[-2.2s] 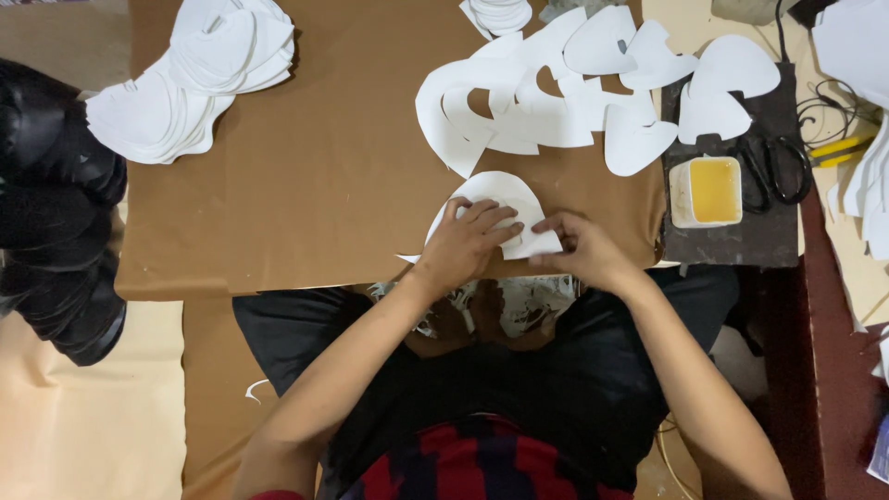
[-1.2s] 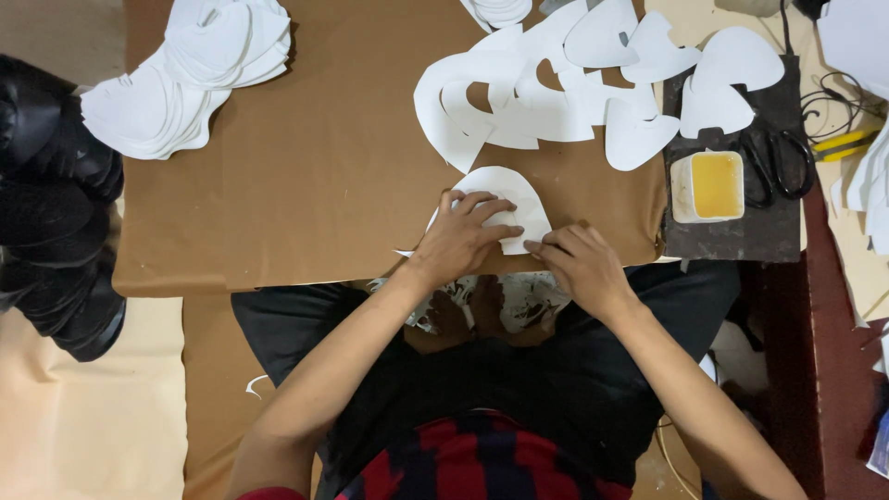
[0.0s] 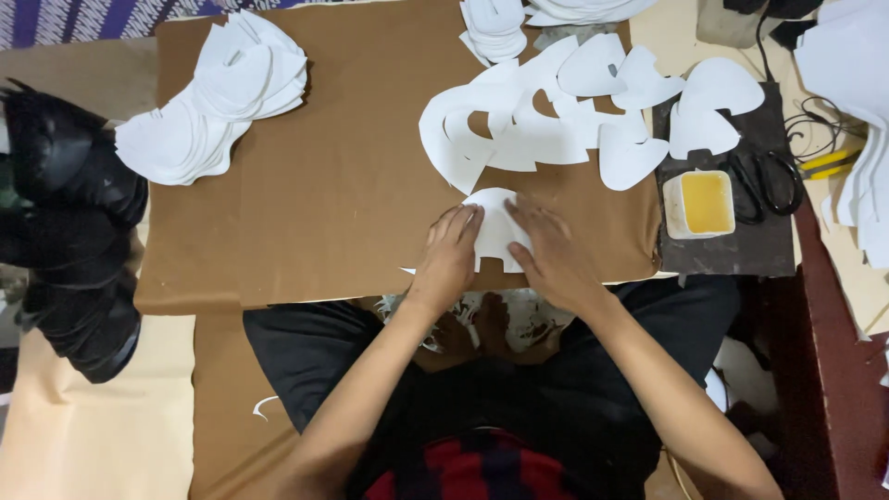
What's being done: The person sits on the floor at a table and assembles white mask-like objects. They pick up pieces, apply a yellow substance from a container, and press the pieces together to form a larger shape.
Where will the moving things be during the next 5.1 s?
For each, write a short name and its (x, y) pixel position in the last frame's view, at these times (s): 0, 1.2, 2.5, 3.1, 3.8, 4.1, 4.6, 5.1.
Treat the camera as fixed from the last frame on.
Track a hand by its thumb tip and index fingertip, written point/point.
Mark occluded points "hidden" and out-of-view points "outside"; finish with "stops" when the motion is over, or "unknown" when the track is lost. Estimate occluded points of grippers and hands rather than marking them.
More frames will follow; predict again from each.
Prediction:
white notched half-oval layered piece: (492, 229) (497, 232) (494, 230) (504, 238) (502, 241) (505, 230) (503, 223) (513, 224)
left hand: (469, 242)/(482, 211) (493, 242)/(511, 216) (484, 228)/(467, 217) (498, 222)/(497, 221) (495, 221)/(485, 223) (486, 226)/(477, 229) (486, 237)/(473, 241) (507, 263)/(465, 201)
right hand: (508, 241)/(507, 200) (505, 305)/(528, 257) (510, 214)/(523, 212) (512, 214)/(515, 213) (502, 228)/(512, 227) (506, 221)/(522, 227) (512, 251)/(534, 247) (525, 258)/(553, 222)

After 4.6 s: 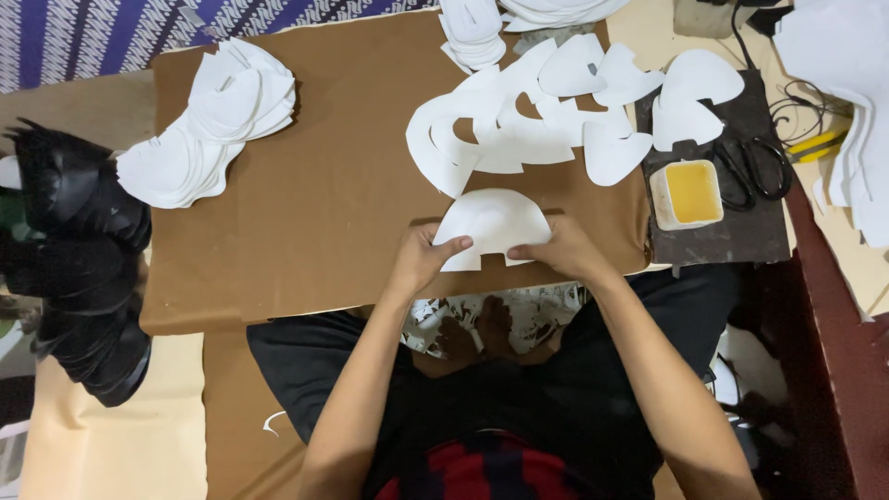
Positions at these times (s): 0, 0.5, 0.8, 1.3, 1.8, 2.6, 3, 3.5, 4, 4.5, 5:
white notched half-oval layered piece: (492, 226) (502, 227) (498, 231) (500, 231) (500, 231) (495, 222) (468, 223) (456, 200) (393, 79) (387, 44) (387, 44)
left hand: (475, 241)/(463, 246) (497, 265)/(454, 207) (488, 242)/(485, 211) (484, 240)/(485, 211) (483, 260)/(483, 214) (478, 212)/(473, 216) (498, 223)/(481, 215) (455, 221)/(447, 216) (401, 99)/(387, 93) (390, 72)/(396, 82) (388, 107)/(388, 110)
right hand: (502, 253)/(523, 248) (515, 259)/(542, 222) (498, 205)/(526, 215) (511, 221)/(535, 229) (529, 249)/(553, 256) (524, 239)/(549, 217) (486, 226)/(503, 210) (534, 195)/(528, 195) (530, 195)/(527, 201) stops

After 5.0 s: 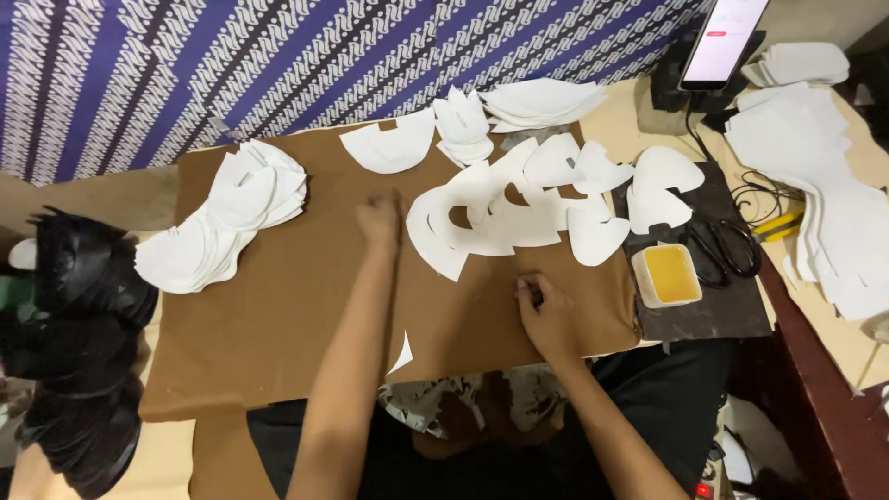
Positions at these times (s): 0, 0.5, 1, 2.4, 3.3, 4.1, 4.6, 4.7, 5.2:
small white rounded triangular piece: (551, 161) (551, 161) (554, 162) (503, 328) (506, 322) (499, 319) stops
white U-shaped cutout piece: (428, 233) (428, 233) (428, 233) (396, 208) (639, 306) (555, 309) (501, 350) (502, 351) (500, 344)
left hand: (390, 197)/(390, 200) (467, 329)/(476, 321) (469, 329)/(472, 321) (407, 186)/(357, 194) (507, 325)/(475, 289) (474, 315)/(472, 324) (494, 350)/(484, 331) (498, 352)/(487, 336) (486, 343)/(473, 335)
right hand: (520, 283)/(521, 284) (540, 264)/(549, 260) (568, 187)/(568, 179) (515, 299)/(523, 276) (641, 315)/(648, 296) (569, 304)/(592, 270) (520, 358)/(529, 321) (522, 366)/(532, 318) (518, 344)/(521, 330)

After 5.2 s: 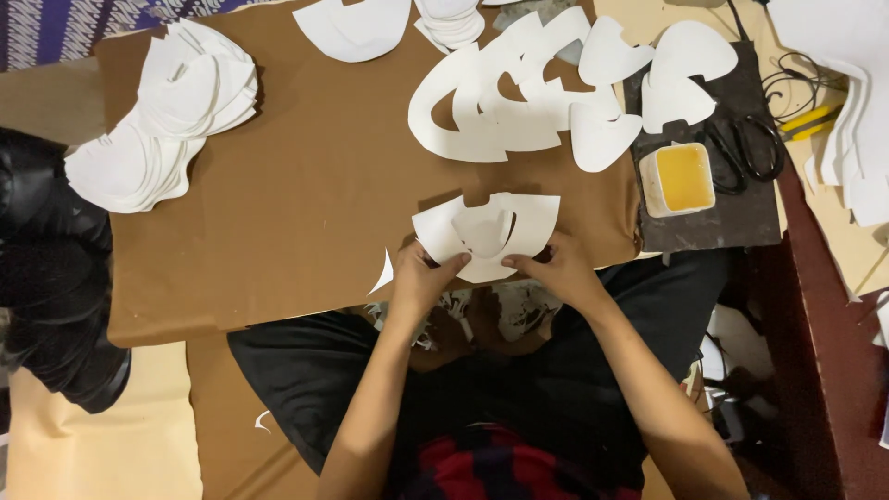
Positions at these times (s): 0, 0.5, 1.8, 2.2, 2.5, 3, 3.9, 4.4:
left hand: (471, 257)/(457, 248) (472, 248)/(454, 248) (470, 252)/(447, 256) (469, 255)/(411, 210) (512, 295)/(498, 261) (524, 309)/(500, 267) (517, 267)/(500, 236) (525, 261)/(506, 234)
right hand: (505, 256)/(509, 242) (502, 252)/(507, 242) (502, 249)/(511, 242) (501, 250)/(512, 245) (503, 250)/(514, 244) (510, 246)/(505, 240) (511, 228)/(511, 214) (514, 214)/(515, 201)

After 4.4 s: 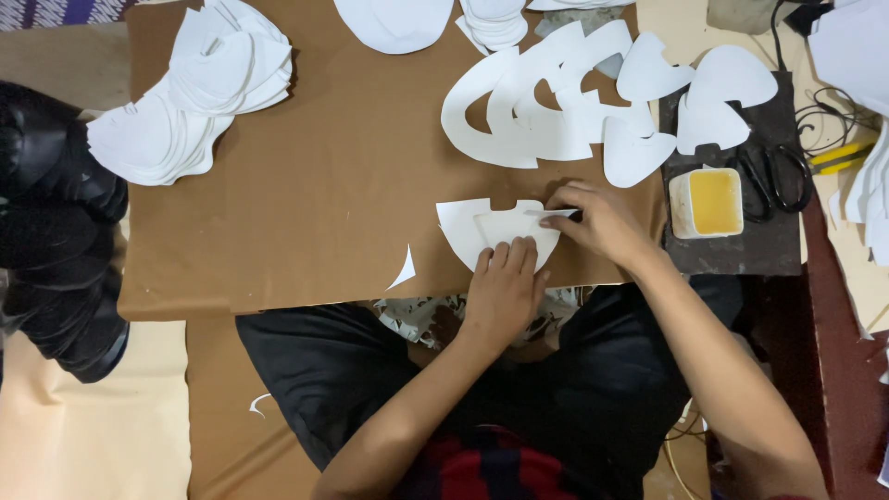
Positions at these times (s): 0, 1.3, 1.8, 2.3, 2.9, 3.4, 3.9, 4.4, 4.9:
small white rounded triangular piece: (506, 232) (504, 228) (502, 228) (492, 253) (488, 239) (486, 235) (489, 232) stops
white U-shaped cutout piece: (497, 253) (496, 248) (495, 247) (492, 236) (486, 223) (487, 218) stops
left hand: (550, 271)/(533, 242) (559, 266)/(539, 230) (550, 261)/(537, 231) (485, 282)/(484, 254) (510, 272)/(509, 240) (495, 266)/(499, 238) (475, 250)/(494, 214) (481, 249)/(499, 215) (487, 254)/(511, 240)
right hand: (543, 223)/(545, 210) (525, 202)/(539, 187) (516, 206)/(525, 177) (513, 257)/(516, 262) (507, 226)/(521, 211) (516, 211)/(519, 219) (516, 222)/(524, 217) (536, 223)/(537, 221) (527, 239)/(531, 232)

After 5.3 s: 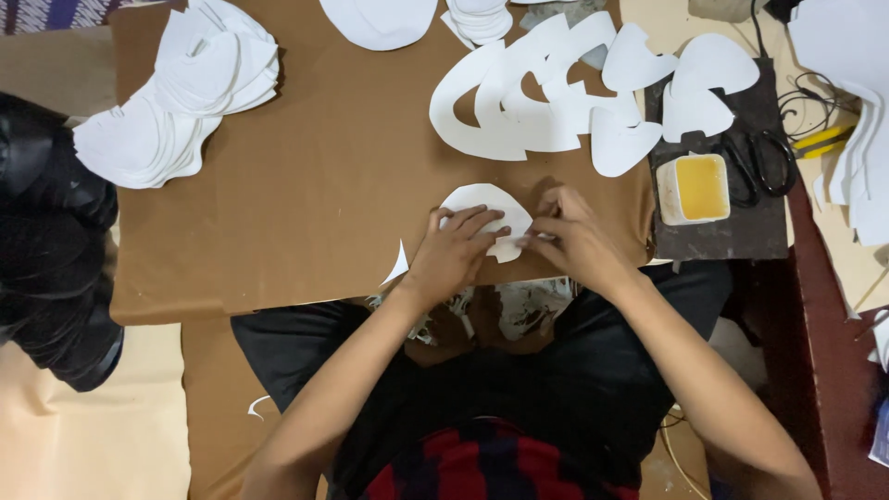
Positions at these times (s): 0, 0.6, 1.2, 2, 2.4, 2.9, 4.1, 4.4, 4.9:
left hand: (485, 245)/(496, 239) (484, 248)/(507, 245) (491, 248)/(502, 246) (447, 210)/(461, 196) (456, 233)/(472, 204) (460, 234)/(468, 206) (453, 277)/(449, 250) (455, 291)/(448, 267) (461, 298)/(451, 268)
right hand: (524, 245)/(529, 238) (532, 253)/(527, 253) (520, 287)/(518, 267) (487, 303)/(499, 235) (475, 191)/(500, 200) (496, 214)/(523, 227) (471, 257)/(492, 261) (458, 254)/(485, 260) (452, 230)/(478, 237)

